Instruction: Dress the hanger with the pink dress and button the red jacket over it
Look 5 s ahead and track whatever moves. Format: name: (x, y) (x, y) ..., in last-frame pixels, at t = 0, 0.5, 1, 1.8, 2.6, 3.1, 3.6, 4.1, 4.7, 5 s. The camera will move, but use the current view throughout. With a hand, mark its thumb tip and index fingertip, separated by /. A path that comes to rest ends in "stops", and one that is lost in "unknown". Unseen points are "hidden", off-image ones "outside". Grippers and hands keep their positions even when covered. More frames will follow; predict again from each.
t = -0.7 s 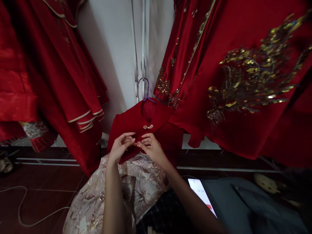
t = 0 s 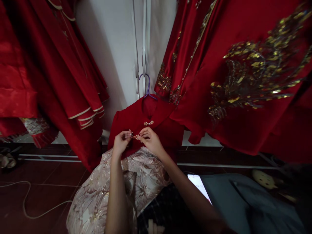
left hand: (133, 139)/(132, 134) (133, 135)/(132, 133) (132, 136)/(131, 135) (130, 149)/(129, 145) (137, 142)/(136, 140) (137, 144)/(136, 144) (136, 145)/(136, 145) (133, 148)/(134, 147) (134, 148)/(134, 146) (136, 147)/(133, 146)
right hand: (139, 137)/(142, 134) (137, 134)/(137, 133) (136, 133)/(136, 132) (152, 149)/(152, 145) (141, 137)/(141, 135) (140, 140)/(140, 138) (138, 142)/(138, 141) (138, 145)/(138, 144) (141, 147)/(139, 144) (146, 143)/(142, 141)

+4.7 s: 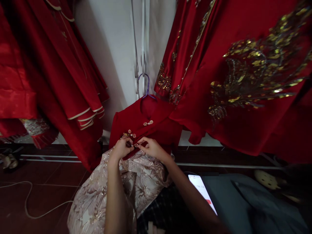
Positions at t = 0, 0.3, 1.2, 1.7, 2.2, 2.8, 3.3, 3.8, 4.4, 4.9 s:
left hand: (134, 148)/(133, 146) (136, 148)/(133, 146) (135, 148)/(132, 146) (136, 147)/(132, 146) (141, 147)/(139, 147) (131, 133)/(133, 135) (134, 133)/(138, 134) (151, 126)/(151, 125) stops
right hand: (140, 147)/(138, 145) (146, 143)/(142, 141) (142, 148)/(139, 142) (140, 149)/(138, 144) (140, 150)/(141, 144) (144, 151)/(145, 148) (144, 157)/(145, 153) (150, 165)/(152, 160) (152, 170)/(152, 163) (156, 167)/(155, 163)

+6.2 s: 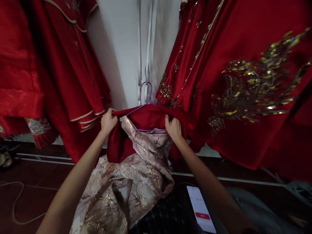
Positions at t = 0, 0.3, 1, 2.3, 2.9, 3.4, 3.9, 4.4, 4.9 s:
red jacket with flower clasps: (146, 120) (147, 125) (118, 150) stops
pink brocade dress: (131, 177) (131, 177) (134, 177) (138, 179) (136, 177) (136, 177) (138, 182) (137, 178) (136, 177)
purple wire hanger: (148, 105) (148, 105) (148, 105) (148, 105) (148, 105) (148, 105) (153, 110) (154, 109) (155, 108)
left hand: (115, 117)/(115, 113) (116, 123)/(117, 123) (128, 118)/(128, 118) (153, 137)/(153, 138) (150, 139)/(150, 140) (150, 139)/(150, 139) (162, 136)/(164, 134) (119, 129)/(120, 129) (120, 127)/(121, 127)
right hand: (165, 115)/(168, 119) (170, 120)/(175, 126) (181, 119)/(180, 123) (180, 118)/(175, 118) (199, 118)/(194, 117) (201, 119)/(196, 116) (179, 113)/(178, 115) (180, 112)/(181, 116) (181, 111)/(182, 116)

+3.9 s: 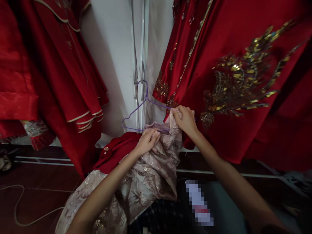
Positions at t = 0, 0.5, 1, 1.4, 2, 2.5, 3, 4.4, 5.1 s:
red jacket with flower clasps: (116, 151) (116, 151) (116, 151) (116, 151) (113, 153) (110, 154) (125, 139) (118, 130) (123, 127)
pink brocade dress: (136, 179) (135, 175) (134, 175) (132, 174) (131, 177) (129, 177) (131, 177) (129, 177) (113, 196)
purple wire hanger: (147, 108) (149, 107) (150, 106) (148, 107) (145, 107) (146, 108) (146, 109) (141, 106) (140, 108)
left hand: (158, 134)/(160, 132) (117, 128)/(118, 128) (118, 126)/(119, 126) (123, 117)/(125, 117) (115, 143)/(109, 134) (106, 143)/(107, 142) (134, 103)/(133, 104) (126, 110)/(125, 112) (126, 110)/(125, 114)
right hand: (174, 110)/(174, 113) (175, 109)/(176, 113) (176, 108)/(177, 114) (173, 110)/(175, 116) (172, 112)/(173, 118) (173, 111)/(173, 118) (171, 116)/(172, 122) (147, 118)/(148, 113) (189, 110)/(189, 109)

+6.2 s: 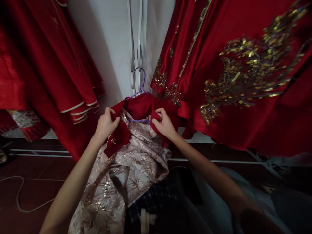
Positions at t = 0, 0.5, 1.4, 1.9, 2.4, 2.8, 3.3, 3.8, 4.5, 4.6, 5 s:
red jacket with flower clasps: (142, 114) (141, 122) stops
left hand: (119, 118)/(116, 114) (139, 128)/(139, 123) (140, 132)/(140, 130) (143, 131)/(142, 130) (142, 132)/(142, 130) (142, 132)/(143, 130) (138, 131)/(142, 127) (145, 145)/(148, 138) (125, 137)/(125, 132) (125, 136)/(124, 131) (126, 132)/(124, 129)
right hand: (154, 119)/(156, 116) (142, 125)/(142, 122) (144, 129)/(141, 124) (146, 128)/(143, 122) (144, 130)/(143, 122) (144, 130)/(142, 122) (149, 135)/(147, 119) (155, 138)/(157, 140) (134, 134)/(135, 129) (131, 134)/(129, 130) (128, 130)/(125, 127)

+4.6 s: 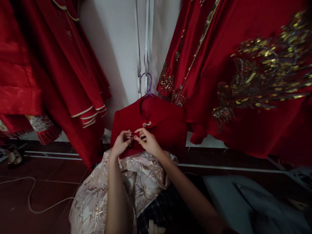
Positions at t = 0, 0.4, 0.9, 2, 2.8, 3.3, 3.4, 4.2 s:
left hand: (132, 140)/(131, 134) (132, 136)/(131, 132) (131, 136)/(130, 134) (151, 139)/(148, 140) (157, 147)/(156, 140) (151, 148)/(150, 145) (151, 154)/(149, 153) (140, 142)/(142, 143)
right hand: (138, 138)/(136, 134) (134, 134)/(132, 131) (134, 133)/(132, 131) (160, 149)/(156, 148) (166, 137)/(164, 134) (160, 144)/(160, 147) (155, 147)/(155, 147) (146, 146)/(146, 145)

